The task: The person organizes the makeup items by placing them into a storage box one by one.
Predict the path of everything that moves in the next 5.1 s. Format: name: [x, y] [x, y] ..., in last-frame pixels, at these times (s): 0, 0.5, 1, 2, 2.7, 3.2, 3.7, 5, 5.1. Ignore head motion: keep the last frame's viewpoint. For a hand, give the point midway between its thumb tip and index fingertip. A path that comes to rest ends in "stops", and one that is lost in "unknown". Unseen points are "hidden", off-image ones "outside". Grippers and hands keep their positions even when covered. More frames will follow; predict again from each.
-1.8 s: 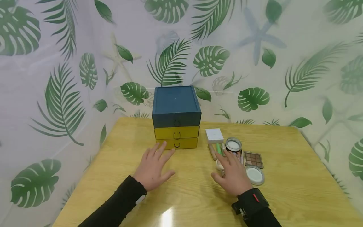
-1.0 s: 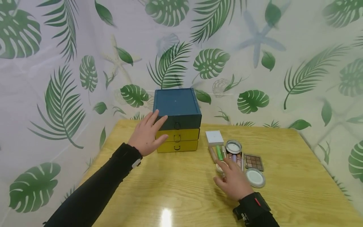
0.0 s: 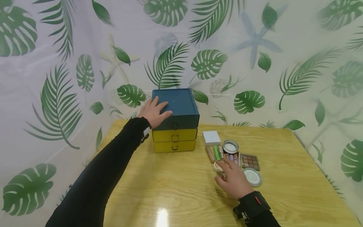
blue drawer: [176, 122] [176, 122] [176, 122] [177, 126] [178, 129] [179, 136] stops
right hand: [218, 163] [205, 156] [183, 134] [181, 138] [183, 149] [183, 159] [192, 148] [210, 136] [211, 136]

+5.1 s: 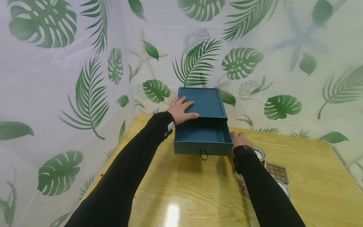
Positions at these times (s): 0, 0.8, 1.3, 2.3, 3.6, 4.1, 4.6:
white square box: hidden [240, 122] [236, 115] [189, 135] stops
right hand: [234, 140] [242, 121] [238, 115] [193, 132] [200, 123] [235, 122] [251, 145]

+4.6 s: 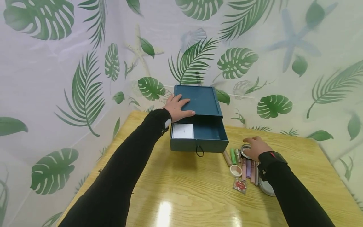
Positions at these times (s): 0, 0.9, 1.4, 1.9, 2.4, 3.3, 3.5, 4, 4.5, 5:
round black jar with silver lid: [247, 151] [248, 152] [249, 152] [249, 142] [246, 130] [227, 117] [220, 121] [210, 129] [207, 131] [206, 126]
right hand: [244, 143] [245, 147] [247, 146] [246, 136] [243, 126] [224, 116] [217, 120] [209, 129] [207, 130] [207, 126]

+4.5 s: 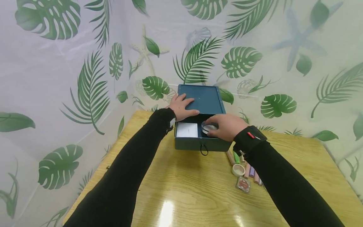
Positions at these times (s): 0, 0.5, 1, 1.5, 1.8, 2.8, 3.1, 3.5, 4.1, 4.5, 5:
round black jar with silver lid: [209, 129] [209, 124] [209, 124] [207, 121] stops
round white powder compact: [269, 186] [269, 186] [269, 186] [269, 186] [269, 186] [270, 183] [270, 183] [268, 183] [266, 167] [257, 150] [243, 132]
right hand: [210, 127] [210, 124] [213, 121] [221, 123] [248, 128] [261, 176] [262, 177] [260, 176] [256, 160] [249, 144] [236, 131]

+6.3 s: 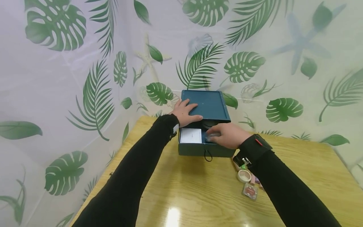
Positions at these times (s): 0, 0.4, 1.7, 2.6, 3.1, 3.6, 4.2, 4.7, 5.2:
blue drawer: [206, 141] [206, 141] [206, 141] [206, 136] [204, 130] [204, 128] stops
right hand: [211, 135] [211, 135] [211, 158] [209, 152] [207, 142] [206, 138] [205, 135] [208, 137] [204, 145]

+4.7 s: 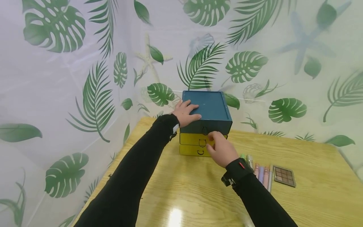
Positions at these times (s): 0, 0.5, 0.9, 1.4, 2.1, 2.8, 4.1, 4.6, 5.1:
yellow drawer: [202, 140] [203, 140] [203, 142] [203, 145] [204, 149] [204, 153] stops
right hand: [210, 138] [205, 146] [205, 147] [207, 152] [207, 161] [208, 169] [239, 153] [236, 159] [233, 158]

